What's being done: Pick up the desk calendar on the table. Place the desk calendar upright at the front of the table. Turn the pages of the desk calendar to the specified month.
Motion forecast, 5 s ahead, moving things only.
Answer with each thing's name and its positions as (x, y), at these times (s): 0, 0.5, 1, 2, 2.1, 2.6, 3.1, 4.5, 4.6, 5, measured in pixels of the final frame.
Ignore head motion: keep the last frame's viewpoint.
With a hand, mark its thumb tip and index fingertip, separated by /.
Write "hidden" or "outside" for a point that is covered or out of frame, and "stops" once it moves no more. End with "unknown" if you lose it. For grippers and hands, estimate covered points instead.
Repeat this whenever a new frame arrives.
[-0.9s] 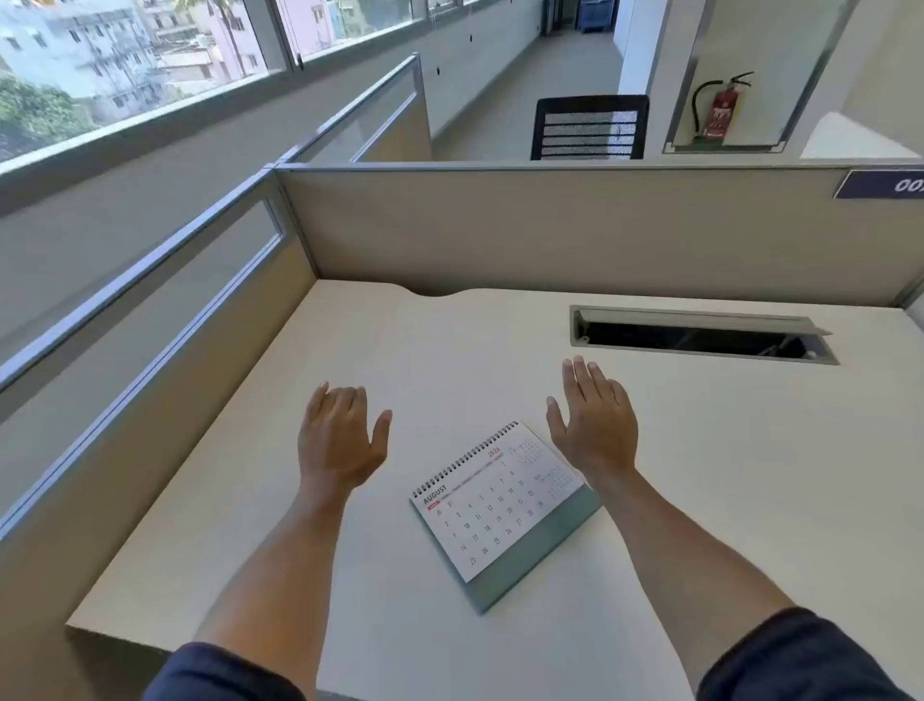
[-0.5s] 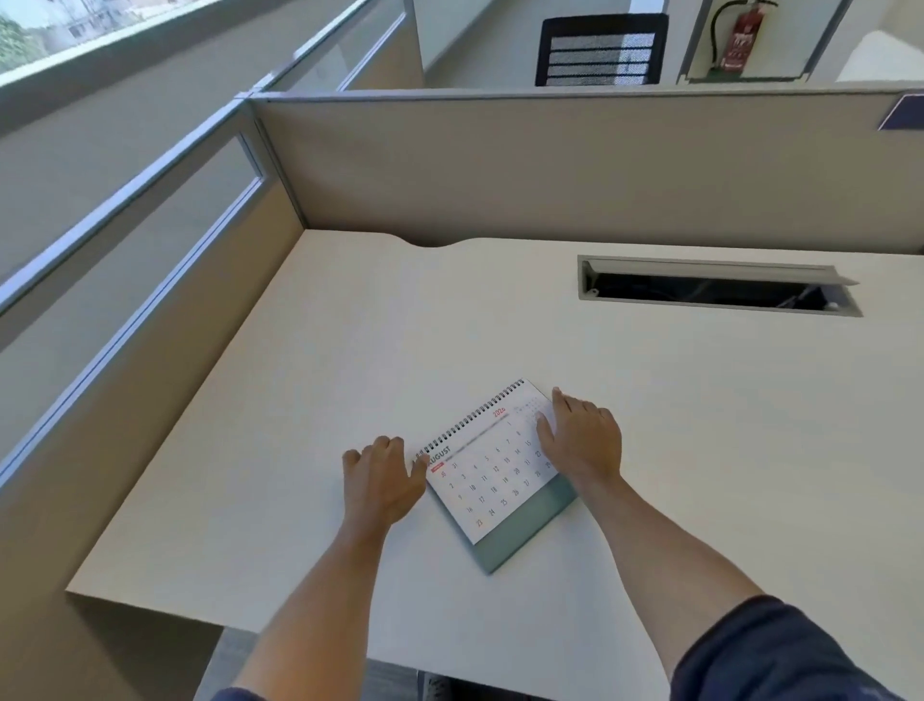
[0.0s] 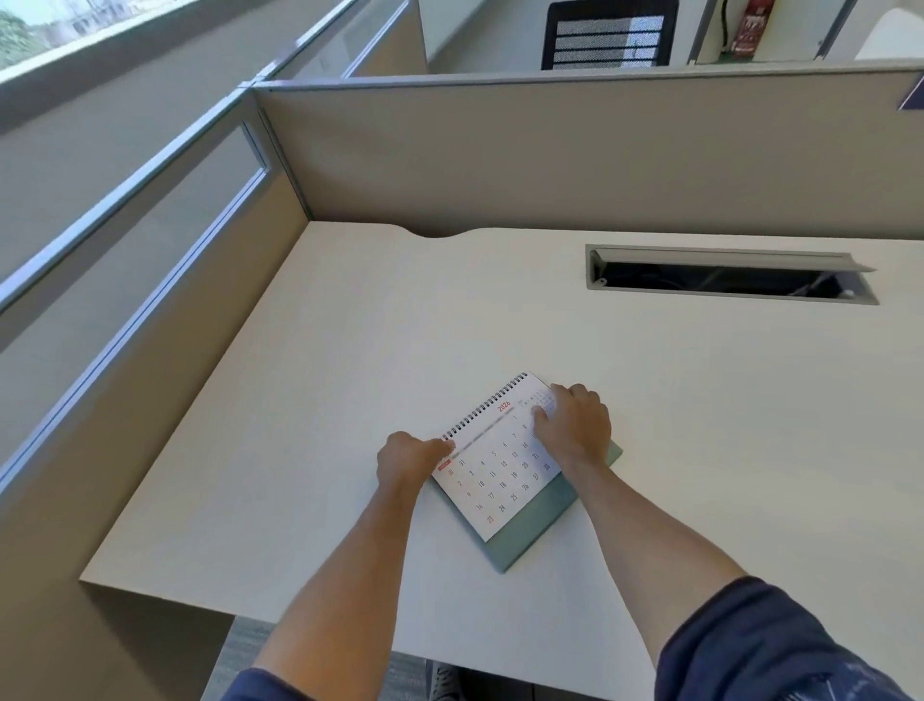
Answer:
spiral-bound desk calendar: (517, 468) (511, 453) (548, 357) (530, 255) (530, 256) (525, 256) (529, 261) stops
left hand: (450, 449)/(427, 459) (475, 443)/(463, 444) (511, 311)/(512, 312) (469, 240)/(438, 233) (472, 242)/(435, 230) (474, 226)/(452, 229) (453, 209)/(464, 242) (456, 227)/(459, 248) (454, 227)/(452, 247) (451, 227)/(443, 247)
right hand: (541, 409)/(556, 399) (530, 374)/(536, 354) (547, 302)/(544, 292) (597, 254)/(599, 259) (595, 254)/(598, 260) (594, 249)/(596, 254) (598, 201)/(602, 243) (599, 219)/(604, 238) (597, 221)/(603, 237) (596, 225)/(611, 230)

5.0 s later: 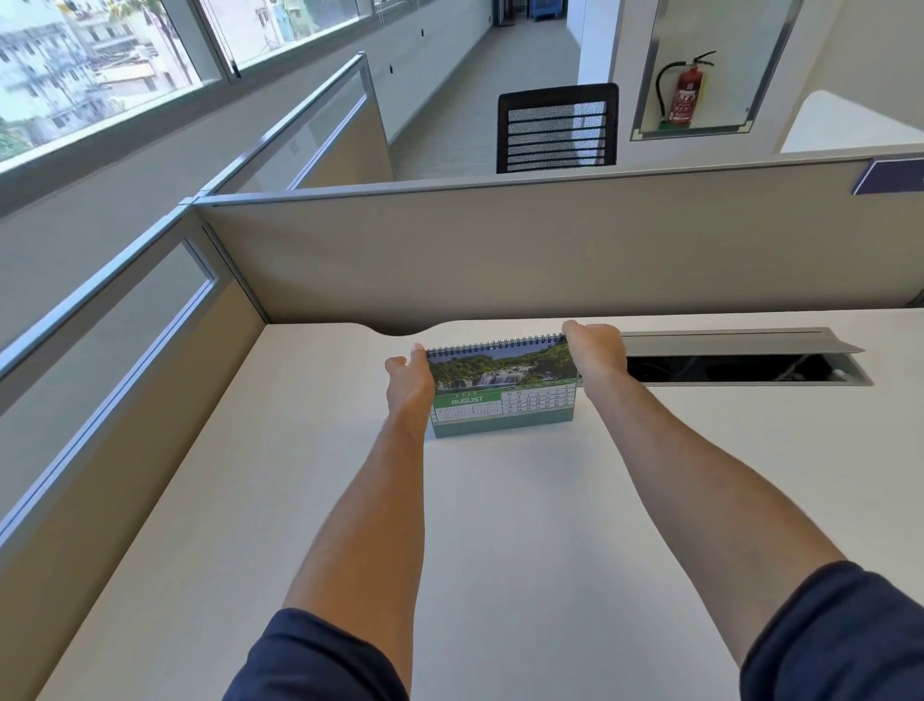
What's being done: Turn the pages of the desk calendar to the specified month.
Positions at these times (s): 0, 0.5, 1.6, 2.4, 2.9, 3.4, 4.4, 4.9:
left hand: (411, 346)/(406, 363) (412, 347)/(402, 370) (433, 348)/(435, 364) (407, 349)/(427, 363) (388, 346)/(435, 366) (434, 359)/(430, 366) (434, 362)/(415, 338) (447, 391)/(432, 336)
right hand: (568, 337)/(585, 344) (570, 321)/(560, 305) (573, 325)/(570, 346) (587, 324)/(584, 306) (603, 301)/(575, 317) (573, 335)/(579, 324) (571, 320)/(571, 317) (560, 352)/(555, 318)

